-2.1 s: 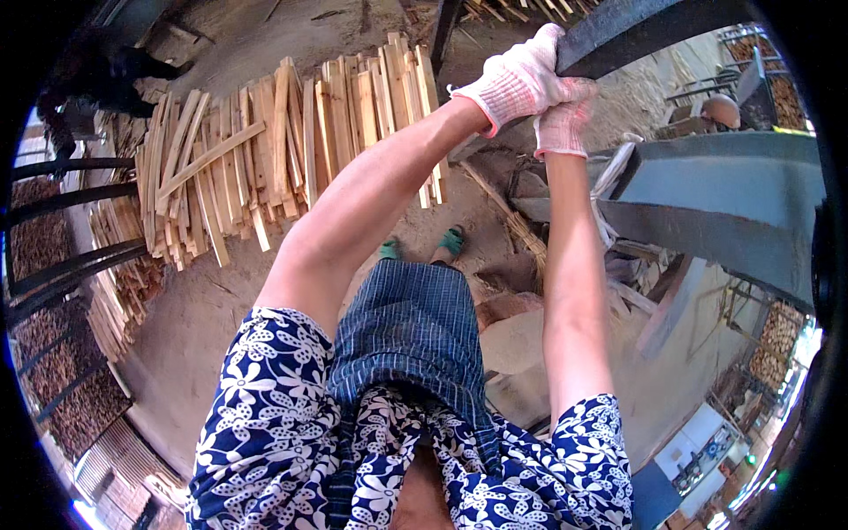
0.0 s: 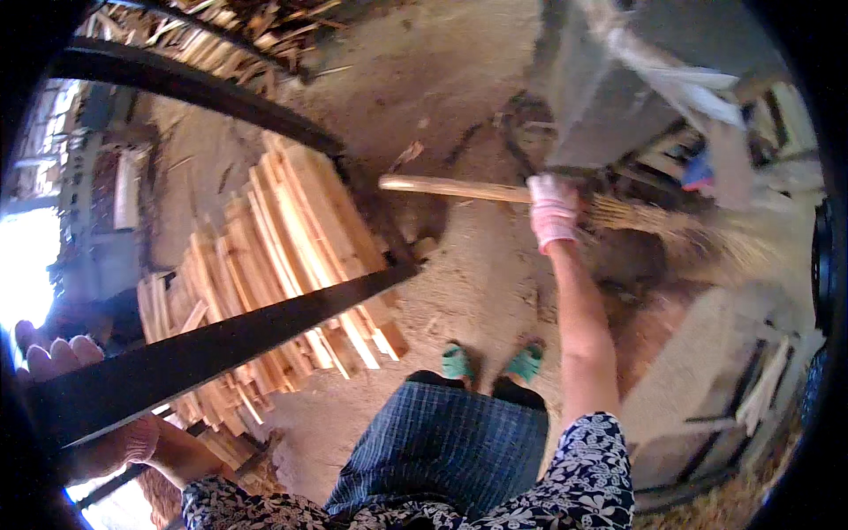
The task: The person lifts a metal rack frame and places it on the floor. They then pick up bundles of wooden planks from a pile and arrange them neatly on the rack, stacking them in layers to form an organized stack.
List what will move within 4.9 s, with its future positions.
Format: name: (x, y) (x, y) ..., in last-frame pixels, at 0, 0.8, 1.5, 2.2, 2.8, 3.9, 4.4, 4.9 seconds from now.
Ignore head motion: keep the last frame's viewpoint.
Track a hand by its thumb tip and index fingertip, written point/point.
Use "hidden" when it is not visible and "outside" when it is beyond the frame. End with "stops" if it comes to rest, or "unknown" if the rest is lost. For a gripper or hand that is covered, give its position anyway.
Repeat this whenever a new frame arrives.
black metal rack cart loaded with planks: (285, 278) (158, 401) (171, 450) outside outside outside outside outside
straw broom with wooden handle: (590, 208) (751, 195) hidden hidden hidden hidden hidden hidden
right hand: (539, 191)/(538, 182) (730, 177)/(746, 153) unknown

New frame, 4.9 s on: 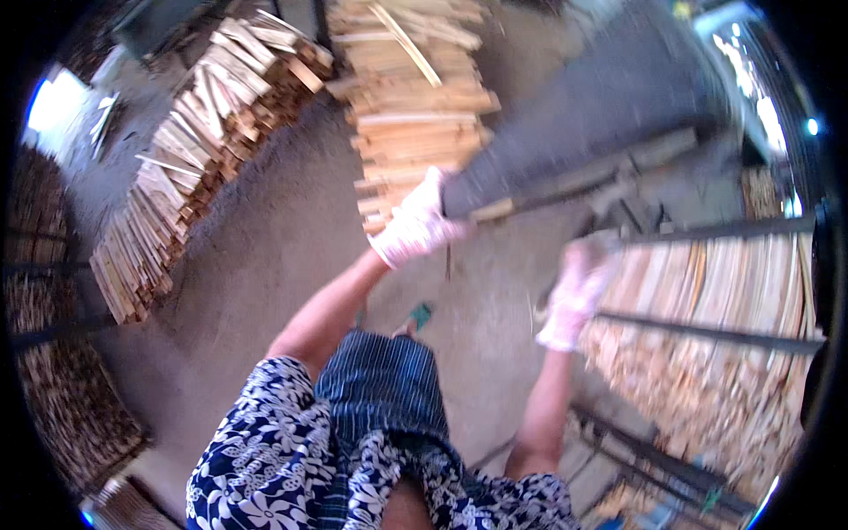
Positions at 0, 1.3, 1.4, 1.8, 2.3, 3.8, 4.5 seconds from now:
black metal rack cart loaded with planks: (411, 113) (508, 89) (522, 94) (532, 125) (515, 122) (558, 222) (534, 326)
left hand: (474, 228)/(453, 180) (498, 128)/(451, 100) (500, 114)/(466, 99) (528, 153)/(494, 131) (622, 233)/(606, 201) (595, 322)/(584, 296) (542, 387)/(527, 355)
right hand: (579, 247)/(598, 236) (644, 82)/(668, 86) (644, 83)/(671, 82) (658, 103)/(676, 100) (687, 165)/(696, 164) (701, 274)/(711, 276) (690, 322)/(689, 323)

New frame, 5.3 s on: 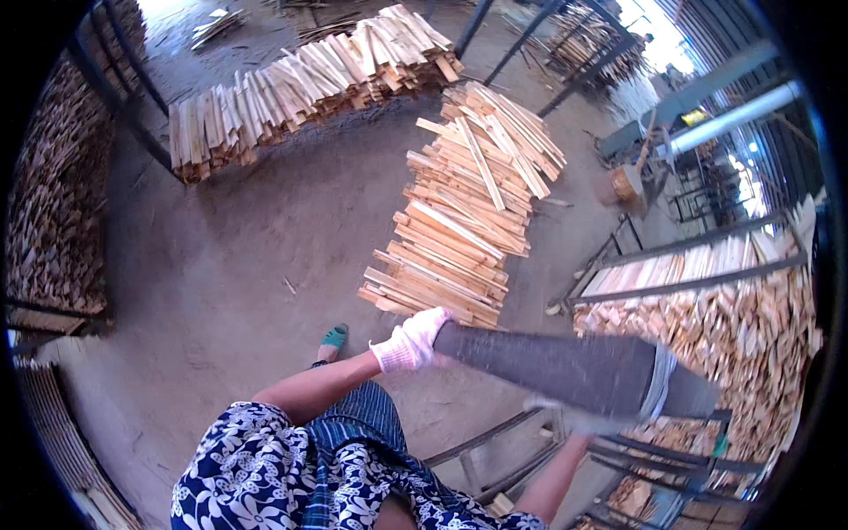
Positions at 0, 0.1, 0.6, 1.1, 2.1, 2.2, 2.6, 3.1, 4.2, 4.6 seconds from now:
black metal rack cart loaded with planks: (461, 205) (478, 203) (423, 220) (393, 299) (455, 345) (449, 346) (379, 369) (347, 341) (216, 482) (230, 501)
left hand: (447, 358)/(456, 321) (455, 348)/(459, 308) (399, 331)/(399, 285) (269, 285)/(280, 266) (218, 160)/(233, 146) (198, 165)/(214, 145) (237, 276)/(243, 218) (229, 497)/(226, 491) outside outside
right hand: (614, 387)/(626, 396) (622, 377)/(635, 386) (589, 389)/(612, 401) (509, 423)/(537, 435) (445, 410)/(480, 413) (433, 419)/(477, 413) (479, 421)/(497, 407) (499, 427)/(552, 416) outside outside

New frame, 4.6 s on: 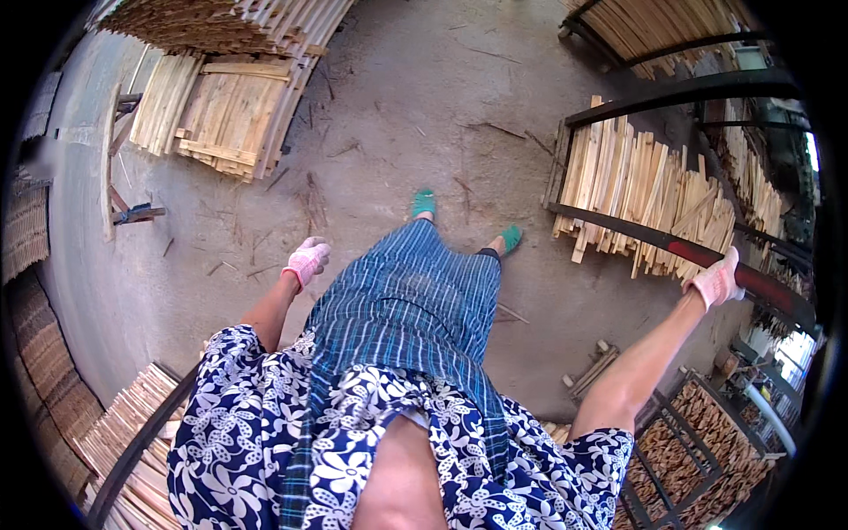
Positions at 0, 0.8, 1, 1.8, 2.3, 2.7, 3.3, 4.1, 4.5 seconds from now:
black metal rack cart loaded with planks: (643, 205) (625, 188) (618, 205) (573, 255) (513, 280) (467, 275) (400, 254) (403, 208) (396, 248)
left hand: (323, 252)/(325, 244) (334, 260)/(332, 246) (359, 255)/(356, 235) (538, 458)/(614, 340) (341, 475)/(387, 394) (259, 480)/(297, 434) (185, 483)/(198, 477) (129, 222)/(152, 205) (173, 174)/(197, 159)
right hand: (732, 240)/(737, 278) (705, 281)/(715, 310) (671, 337)/(688, 348) (519, 481)/(540, 479) (441, 526)/(464, 525) outside/(457, 527) (221, 391)/(254, 399) (195, 359)/(182, 351) (208, 249)/(215, 252)

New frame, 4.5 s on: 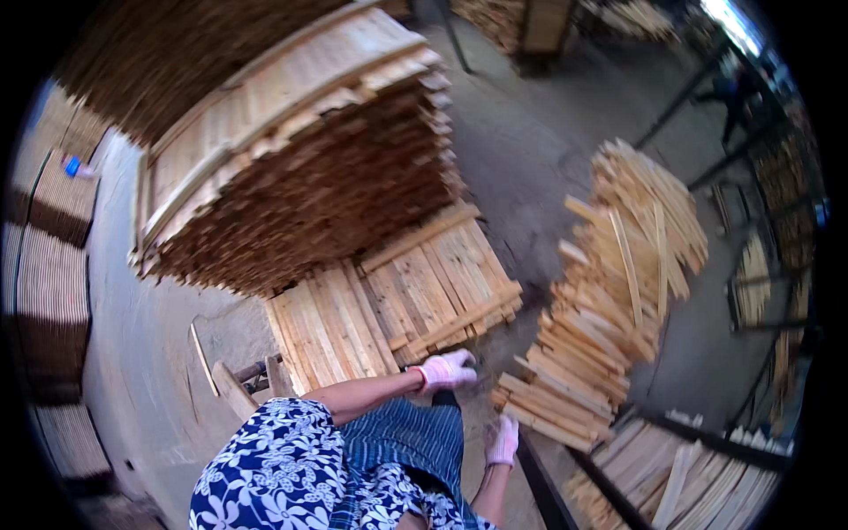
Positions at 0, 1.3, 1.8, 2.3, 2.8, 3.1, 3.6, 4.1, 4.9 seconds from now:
bundle of narrow wooden planks: hidden (552, 408) (548, 403) (498, 410) (509, 392) (525, 312) (252, 91) (247, 99) (247, 99)
left hand: (472, 377)/(469, 362) (522, 378)/(520, 374) (545, 388)/(541, 370) (493, 397)/(478, 384) (488, 400)/(490, 377) (473, 378)/(478, 323) (221, 100)/(241, 102) (244, 141)/(221, 122) (545, 307)/(539, 304)
right hand: (501, 416)/(504, 415) (548, 430)/(538, 417) (544, 431)/(535, 416) (498, 436)/(488, 425) (507, 419)/(495, 404) (536, 377)/(529, 356) (271, 30)/(281, 47) (370, 129)/(391, 101) (561, 370)/(553, 376)

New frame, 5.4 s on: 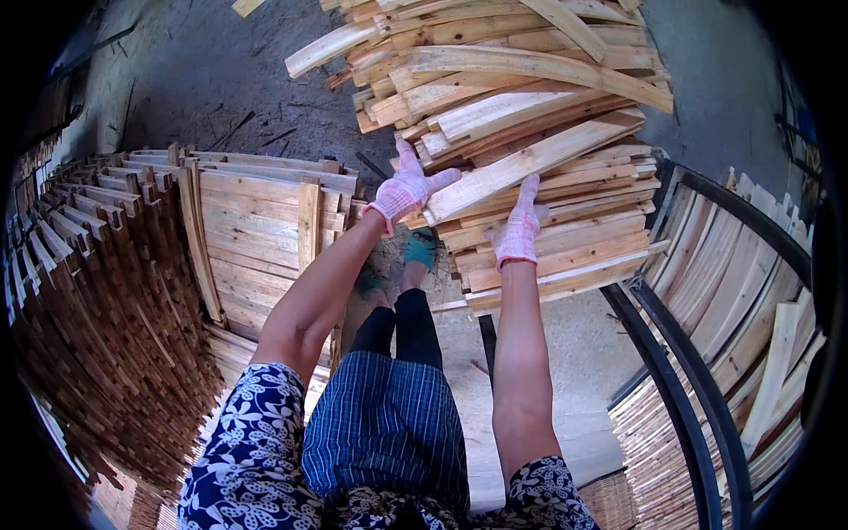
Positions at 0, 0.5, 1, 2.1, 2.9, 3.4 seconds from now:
bundle of pale wooden planks: (537, 175) (546, 205) (531, 203) (478, 311) (506, 356) hidden
left hand: (454, 170)/(399, 142) (469, 246)/(438, 205) (469, 218)/(434, 187) (432, 334)/(442, 310) (420, 479)/(423, 358) unknown
right hand: (532, 175)/(539, 205) (551, 229)/(548, 230) (547, 225)/(537, 233) (511, 341)/(493, 316) (540, 410)/(525, 354) unknown

